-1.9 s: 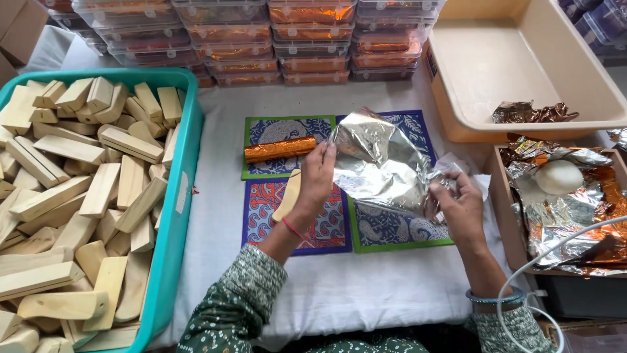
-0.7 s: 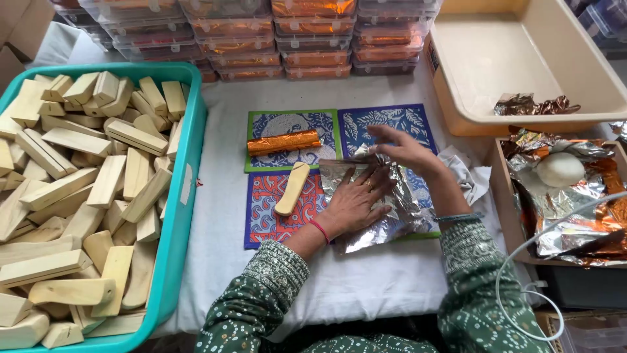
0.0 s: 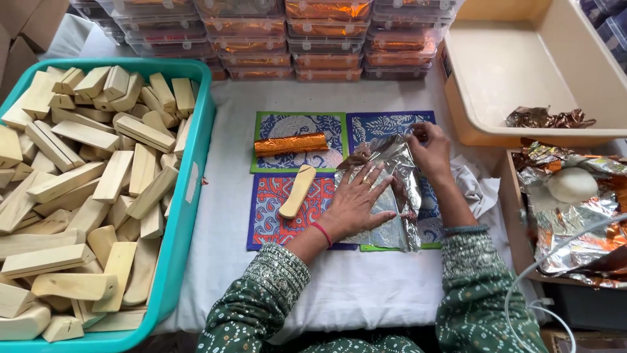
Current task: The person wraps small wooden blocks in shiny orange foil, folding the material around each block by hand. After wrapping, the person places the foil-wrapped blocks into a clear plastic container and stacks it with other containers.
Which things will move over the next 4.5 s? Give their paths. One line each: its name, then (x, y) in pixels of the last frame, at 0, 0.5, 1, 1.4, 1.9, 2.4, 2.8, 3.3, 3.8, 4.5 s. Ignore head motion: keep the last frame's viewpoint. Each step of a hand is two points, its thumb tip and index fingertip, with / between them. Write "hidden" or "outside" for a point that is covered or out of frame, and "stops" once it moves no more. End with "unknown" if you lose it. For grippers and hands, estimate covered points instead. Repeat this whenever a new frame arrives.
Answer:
orange and silver foil sheet: (384, 194) (386, 197) (374, 182) (381, 192) (389, 193) (391, 195) (391, 196) (384, 198) stops
small pale wooden block: (297, 191) (297, 191) (296, 189) (375, 148) (381, 154) (380, 154) (380, 156) (379, 154) (381, 157) (377, 162)
left hand: (395, 213)/(390, 174) (397, 213)/(390, 174) (387, 212)/(389, 176) (397, 213)/(386, 173) (396, 211)/(382, 173) (394, 211)/(382, 173) (395, 211)/(382, 174) (379, 188)/(372, 172) (366, 162)/(371, 146) (367, 165)/(381, 127)
right hand: (403, 136)/(408, 131) (403, 160)/(403, 148) (313, 191)/(294, 182) (381, 165)/(379, 148) (388, 166)/(384, 146) (393, 153)/(390, 138) (383, 149)/(383, 133) (388, 151)/(386, 145) (391, 149)/(391, 143) (391, 163)/(389, 156)

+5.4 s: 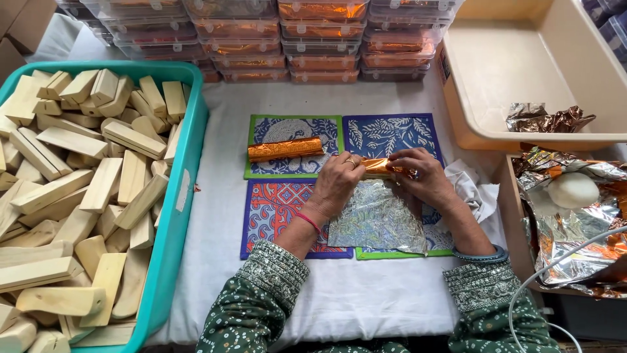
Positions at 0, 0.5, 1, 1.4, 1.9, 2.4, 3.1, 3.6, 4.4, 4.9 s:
left hand: (353, 171)/(356, 171) (364, 172)/(361, 159) (357, 172)/(358, 168) (362, 174)/(358, 156) (360, 181)/(358, 146) (358, 183)/(360, 148) (359, 178)/(355, 144) (360, 172)/(350, 137) (354, 172)/(357, 143) (351, 171)/(355, 168)
right hand: (393, 177)/(389, 162) (394, 179)/(388, 166) (395, 174)/(396, 160) (395, 176)/(395, 160) (395, 183)/(393, 163) (394, 185)/(392, 163) (400, 179)/(394, 152) (389, 179)/(388, 148) (393, 174)/(392, 167) (398, 178)/(398, 173)

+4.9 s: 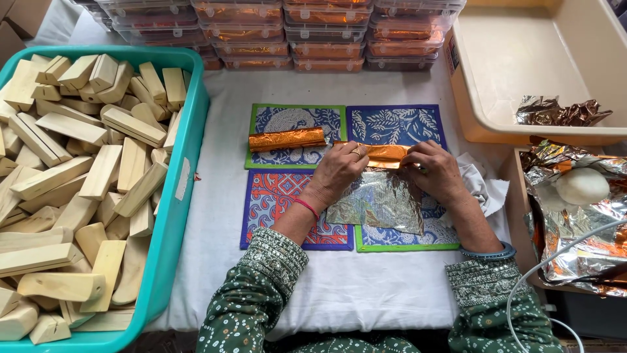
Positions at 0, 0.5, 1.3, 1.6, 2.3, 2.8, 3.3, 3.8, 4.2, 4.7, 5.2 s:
left hand: (357, 161)/(361, 158) (357, 167)/(357, 163) (349, 161)/(358, 139) (342, 153)/(353, 137) (342, 157)/(345, 155) (337, 160)/(337, 161) (360, 153)/(371, 135) (356, 159)/(368, 140) (356, 157)/(366, 137) (361, 177)/(369, 131) (356, 156)/(363, 151)
right hand: (405, 169)/(406, 164) (390, 163)/(391, 145) (396, 167)/(400, 146) (398, 167)/(401, 146) (397, 168)/(402, 147) (398, 167)/(402, 147) (398, 167)/(402, 146) (399, 167)/(402, 145) (397, 163)/(400, 143) (397, 168)/(400, 150) (398, 171)/(400, 154)

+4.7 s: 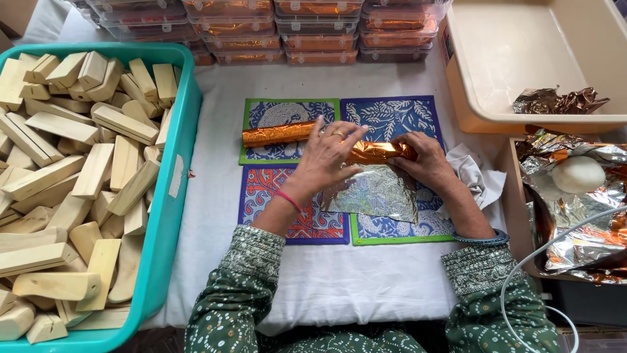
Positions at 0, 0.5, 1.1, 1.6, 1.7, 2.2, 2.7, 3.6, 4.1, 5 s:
left hand: (356, 171)/(363, 125) (350, 150)/(357, 145) (331, 158)/(343, 146) (355, 165)/(360, 146) (353, 166)/(359, 146) (345, 162)/(358, 147) (335, 168)/(342, 148) (348, 161)/(358, 156) (362, 206)/(357, 189) (354, 201)/(352, 190)
right hand: (392, 161)/(395, 144) (392, 164)/(395, 147) (389, 165)/(390, 151) (388, 169)/(391, 152) (387, 169)/(389, 151) (386, 168)/(390, 150) (390, 165)/(386, 149) (390, 175)/(386, 162) (386, 179)/(385, 165) (378, 187)/(384, 175)

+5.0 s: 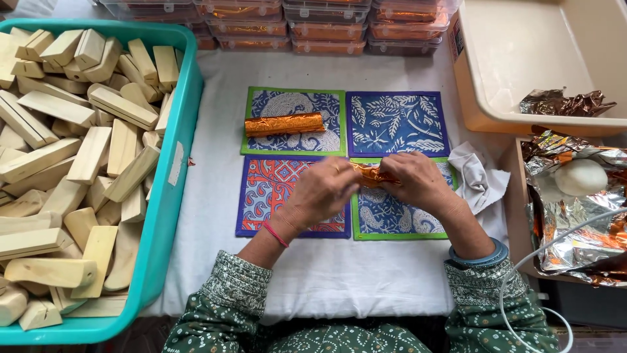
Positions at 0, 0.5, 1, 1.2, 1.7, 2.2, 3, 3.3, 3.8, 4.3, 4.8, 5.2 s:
orange and silver foil sheet: (369, 175) (366, 187) (365, 187) (361, 184) (282, 152) (292, 146) (286, 146) (282, 144) (293, 137) (284, 146) (292, 145) (297, 147)
left hand: (356, 199)/(354, 187) (350, 194)/(349, 188) (342, 199)/(341, 169) (333, 196)/(333, 170) (236, 180)/(221, 152) (279, 257)/(278, 240) unknown
right hand: (381, 185)/(388, 173) (379, 197)/(380, 187) (381, 205)/(378, 180) (383, 203)/(378, 181) (303, 166)/(298, 148) (306, 162)/(302, 133) (331, 161)/(330, 152) (331, 160)/(329, 150) (325, 170)/(312, 140) (325, 174)/(316, 144) (324, 173)/(315, 148) (326, 173)/(319, 153)

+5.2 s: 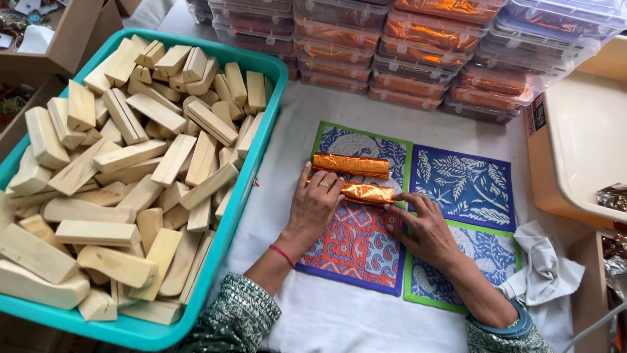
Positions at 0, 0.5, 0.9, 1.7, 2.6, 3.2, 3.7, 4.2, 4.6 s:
left hand: (340, 198)/(341, 178) (341, 195)/(341, 176) (344, 205)/(344, 185) (296, 222)/(290, 218) (422, 248)/(425, 243) (419, 249)/(421, 245) stops
right hand: (388, 228)/(386, 207) (385, 232)/(382, 203) (394, 220)/(394, 199) (399, 212)/(401, 195) outside (597, 241)/(606, 246) (552, 260)/(545, 253) (466, 212)/(472, 186) (443, 148)/(458, 119)

